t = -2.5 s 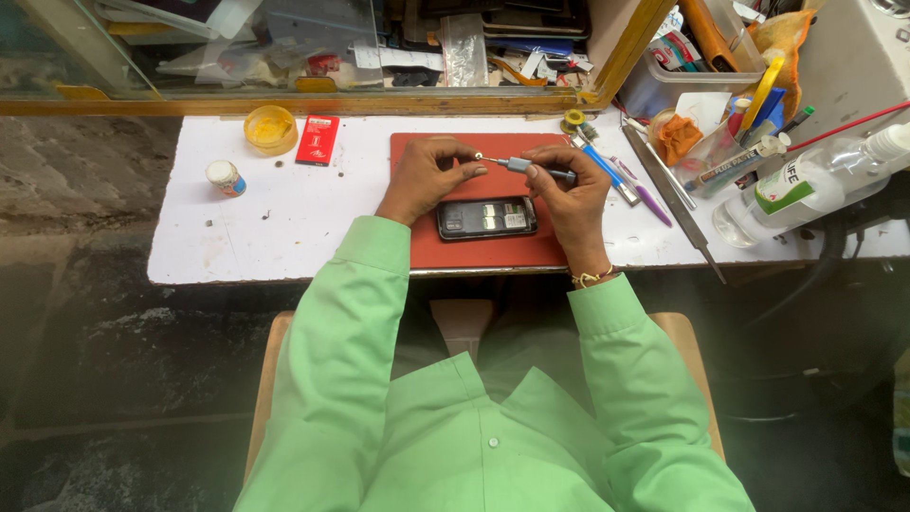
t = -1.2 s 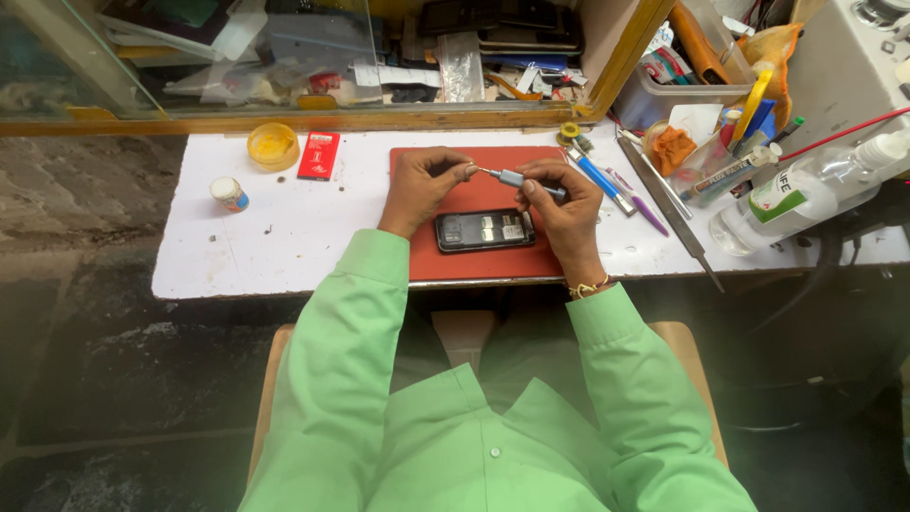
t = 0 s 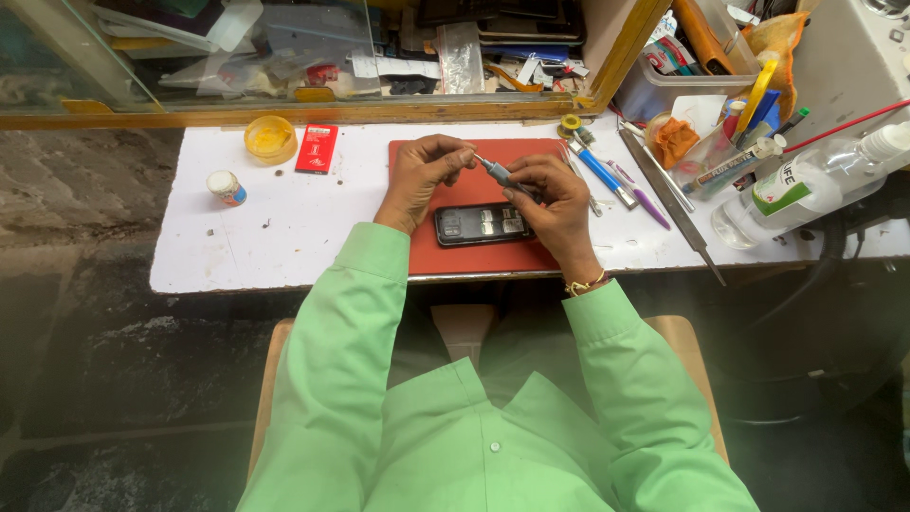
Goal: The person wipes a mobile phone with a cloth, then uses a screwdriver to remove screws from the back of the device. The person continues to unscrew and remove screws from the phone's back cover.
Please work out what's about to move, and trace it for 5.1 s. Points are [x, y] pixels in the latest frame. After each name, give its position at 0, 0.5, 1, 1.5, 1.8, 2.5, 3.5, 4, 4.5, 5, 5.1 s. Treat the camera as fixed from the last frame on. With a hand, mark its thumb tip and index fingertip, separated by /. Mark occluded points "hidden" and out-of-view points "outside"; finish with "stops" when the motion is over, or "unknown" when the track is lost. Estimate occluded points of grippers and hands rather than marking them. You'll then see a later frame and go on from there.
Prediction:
grey precision screwdriver: [505, 175] [501, 177] [500, 178] [523, 169] [516, 173] [509, 179] [506, 183] [509, 187] [517, 176] [541, 166] [553, 168]
left hand: [467, 152]/[469, 152] [467, 152]/[470, 152] [472, 163]/[475, 156] [431, 158]/[422, 155] [456, 174]/[448, 169] [465, 160]/[459, 154] [472, 180]/[471, 156] [470, 182]/[470, 160] [469, 185]/[468, 164] [478, 192]/[475, 165] [468, 192]/[462, 171]
right hand: [507, 190]/[512, 177] [503, 193]/[506, 180] [501, 195]/[503, 176] [525, 177]/[526, 163] [522, 180]/[523, 166] [513, 189]/[513, 175] [512, 189]/[510, 177] [515, 193]/[509, 180] [521, 182]/[540, 157] [543, 171]/[589, 131] [555, 172]/[604, 132]

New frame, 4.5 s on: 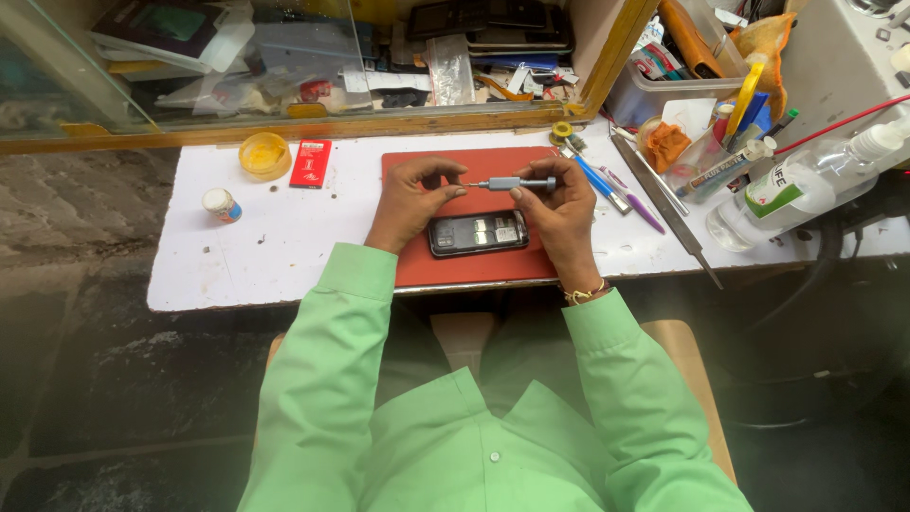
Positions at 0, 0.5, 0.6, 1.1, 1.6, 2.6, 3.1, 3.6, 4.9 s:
grey precision screwdriver: [512, 183] [535, 173] [547, 175] [594, 227] [574, 253] [565, 252] [550, 247] stops
left hand: [465, 194]/[464, 173] [474, 201]/[470, 174] [464, 201]/[458, 180] [453, 272]/[432, 224] stops
right hand: [516, 190]/[535, 164] [538, 178]/[582, 137] [549, 179]/[597, 137] [592, 239]/[634, 200] [569, 266]/[599, 231] [559, 264]/[583, 233] [545, 258]/[572, 230] [548, 257]/[572, 226] [547, 254]/[561, 222]

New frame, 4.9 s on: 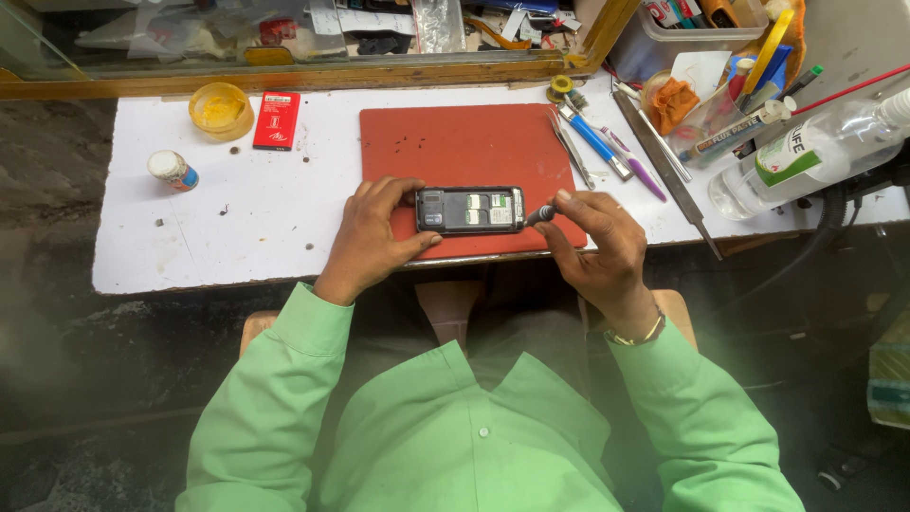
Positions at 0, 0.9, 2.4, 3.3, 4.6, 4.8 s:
grey precision screwdriver: [542, 215] [541, 212] [534, 216] [468, 125] [481, 153] [472, 159]
left hand: [436, 239]/[421, 188] [435, 239]/[420, 188] [434, 238]/[419, 188] [438, 241]/[420, 189] [426, 209]/[420, 177] [421, 205]/[419, 184]
right hand: [541, 223]/[559, 189] [537, 225]/[559, 192] [535, 226]/[548, 194] [462, 135]/[494, 93] [495, 148]/[525, 122] [486, 154]/[512, 128]

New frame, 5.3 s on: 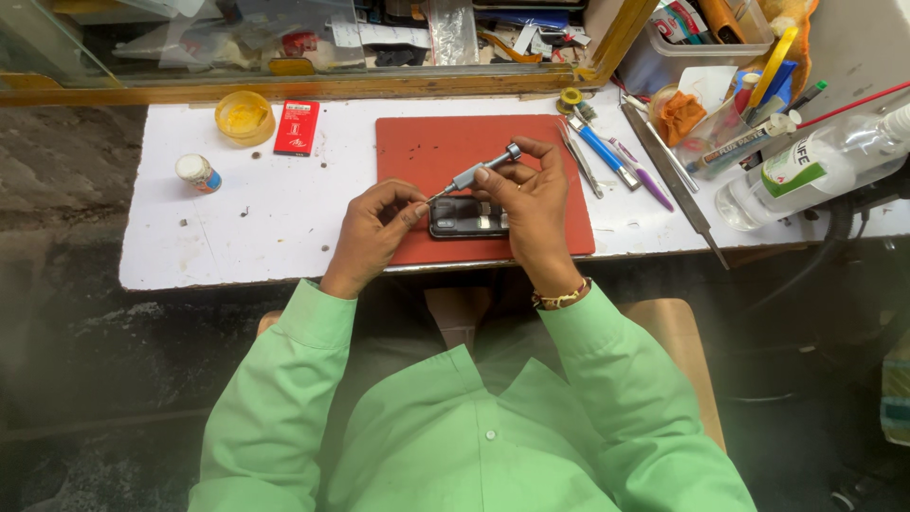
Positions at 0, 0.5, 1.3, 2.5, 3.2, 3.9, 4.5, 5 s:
grey precision screwdriver: [473, 174] [472, 181] [475, 182] [579, 190] [571, 189] [559, 184] [543, 160] [543, 160]
left hand: [425, 209]/[424, 205] [423, 208]/[422, 207] [430, 213]/[430, 206] [445, 248]/[429, 195] stops
right hand: [482, 173]/[513, 141] [473, 189]/[515, 152] [475, 192]/[518, 151] [574, 200]/[620, 170] [565, 200]/[607, 174] [552, 193]/[590, 163] [539, 174]/[558, 124] [528, 174]/[554, 121]

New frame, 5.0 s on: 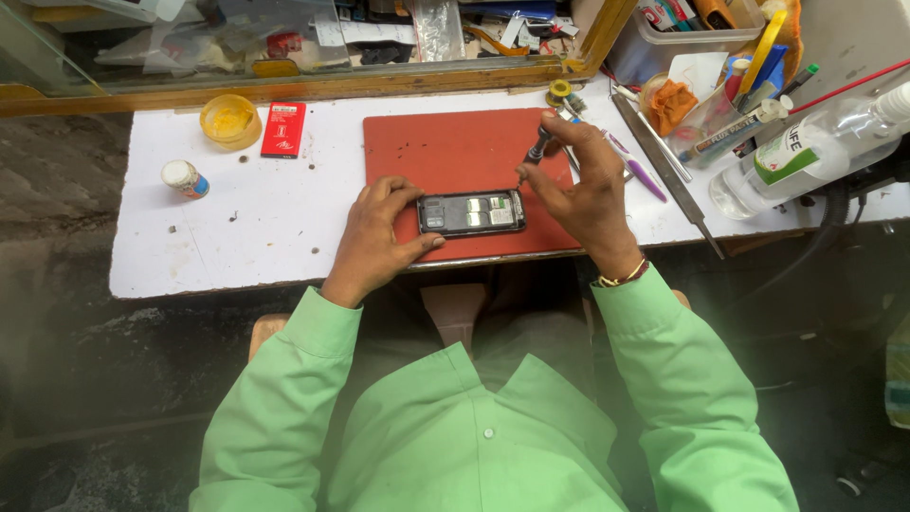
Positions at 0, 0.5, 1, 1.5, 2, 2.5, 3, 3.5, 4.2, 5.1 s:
grey precision screwdriver: [535, 154] [534, 154] [529, 158] [531, 158] [530, 157] [526, 154] [524, 153] [489, 128] [474, 141] [466, 173]
left hand: [441, 243]/[420, 193] [440, 243]/[420, 193] [441, 243]/[421, 193] [441, 243]/[421, 193] [441, 242]/[421, 192] [441, 242]/[421, 192] [442, 241]/[422, 192] [443, 242]/[422, 191] [427, 210]/[413, 182] [411, 198]/[414, 197]
right hand: [521, 168]/[545, 114] [522, 169]/[544, 118] [516, 176]/[540, 121] [516, 179]/[545, 118] [515, 181]/[540, 119] [519, 173]/[531, 119] [514, 172]/[528, 119] [474, 136]/[505, 79] [468, 147]/[486, 114] [468, 176]/[478, 140]

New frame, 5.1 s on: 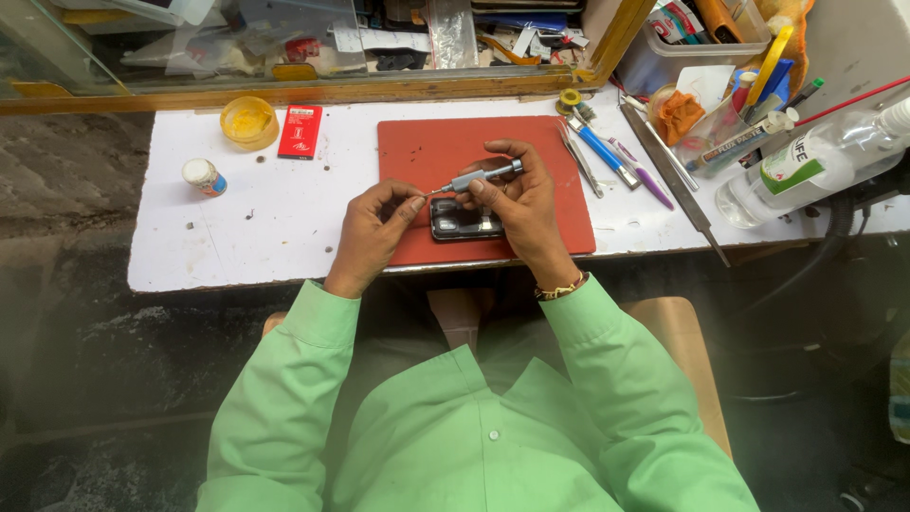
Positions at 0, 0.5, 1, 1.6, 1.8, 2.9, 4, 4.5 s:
grey precision screwdriver: [475, 178] [475, 180] [476, 184] [475, 180] [480, 180] [469, 227] [446, 211] [445, 208]
left hand: [420, 201]/[423, 201] [424, 205]/[418, 202] [427, 210]/[420, 210] [433, 215]/[425, 213] [438, 220]/[428, 208] [459, 245]/[437, 191] [453, 246]/[438, 197] [450, 244]/[438, 198]
right hand: [477, 181]/[487, 146] [475, 184]/[488, 146] [474, 192]/[495, 139] [473, 192]/[510, 149] [478, 190]/[516, 149] [468, 241]/[496, 215] [442, 226]/[450, 179] [446, 224]/[443, 177]

